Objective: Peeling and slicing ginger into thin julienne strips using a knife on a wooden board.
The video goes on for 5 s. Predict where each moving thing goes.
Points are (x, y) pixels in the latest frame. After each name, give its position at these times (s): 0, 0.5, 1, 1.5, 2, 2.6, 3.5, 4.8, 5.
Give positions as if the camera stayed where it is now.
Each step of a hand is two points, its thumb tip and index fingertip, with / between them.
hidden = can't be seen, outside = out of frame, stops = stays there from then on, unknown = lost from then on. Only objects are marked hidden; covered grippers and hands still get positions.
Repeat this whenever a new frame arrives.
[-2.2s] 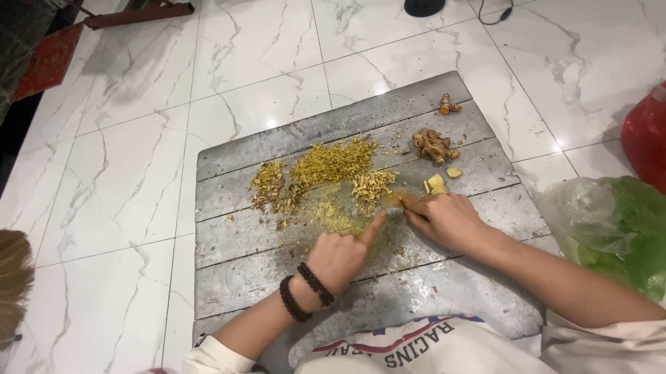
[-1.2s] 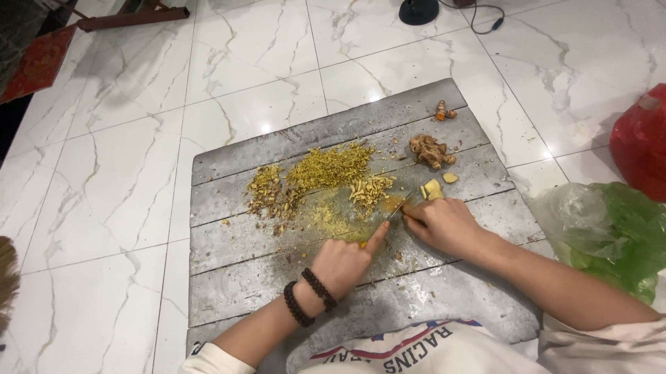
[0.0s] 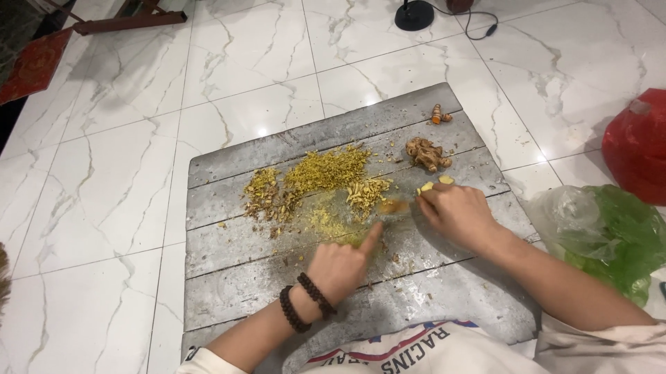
thin peeled ginger slice: (426, 188) (407, 203) (403, 206) (402, 207) (403, 205) (403, 206) (396, 206) stops
left hand: (363, 253)/(378, 227) (363, 251)/(376, 218) (365, 254)/(384, 223) (364, 247)/(382, 216) (362, 253)/(385, 224) (363, 251)/(384, 223) (366, 256)/(380, 221) (368, 254)/(385, 215) (368, 253)/(384, 216)
right hand: (423, 203)/(425, 201) (413, 213)/(408, 206) (409, 219)/(405, 210) (410, 220)/(406, 212) (411, 219)/(406, 211) (412, 221)/(406, 212) (402, 210)/(402, 207) (409, 220)/(402, 213) (409, 219)/(402, 212)

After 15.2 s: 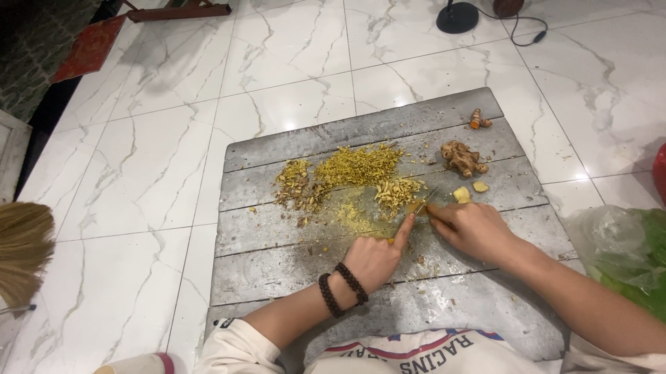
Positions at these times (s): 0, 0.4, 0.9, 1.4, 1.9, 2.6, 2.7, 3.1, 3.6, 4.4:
right hand: (438, 224)/(433, 218) (437, 223)/(428, 212) (437, 222)/(430, 215) (437, 222)/(430, 213) (433, 214)/(429, 205) (433, 217)/(424, 207) (433, 217)/(422, 208) (439, 209)/(428, 197) stops

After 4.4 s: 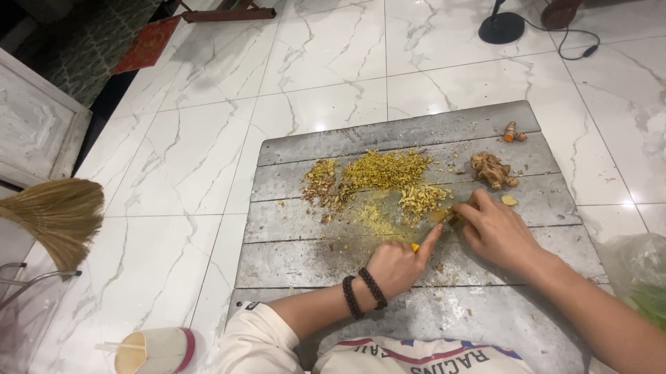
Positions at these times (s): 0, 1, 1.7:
right hand: (470, 223)/(459, 212) (437, 193)/(431, 188) (438, 192)/(430, 190)

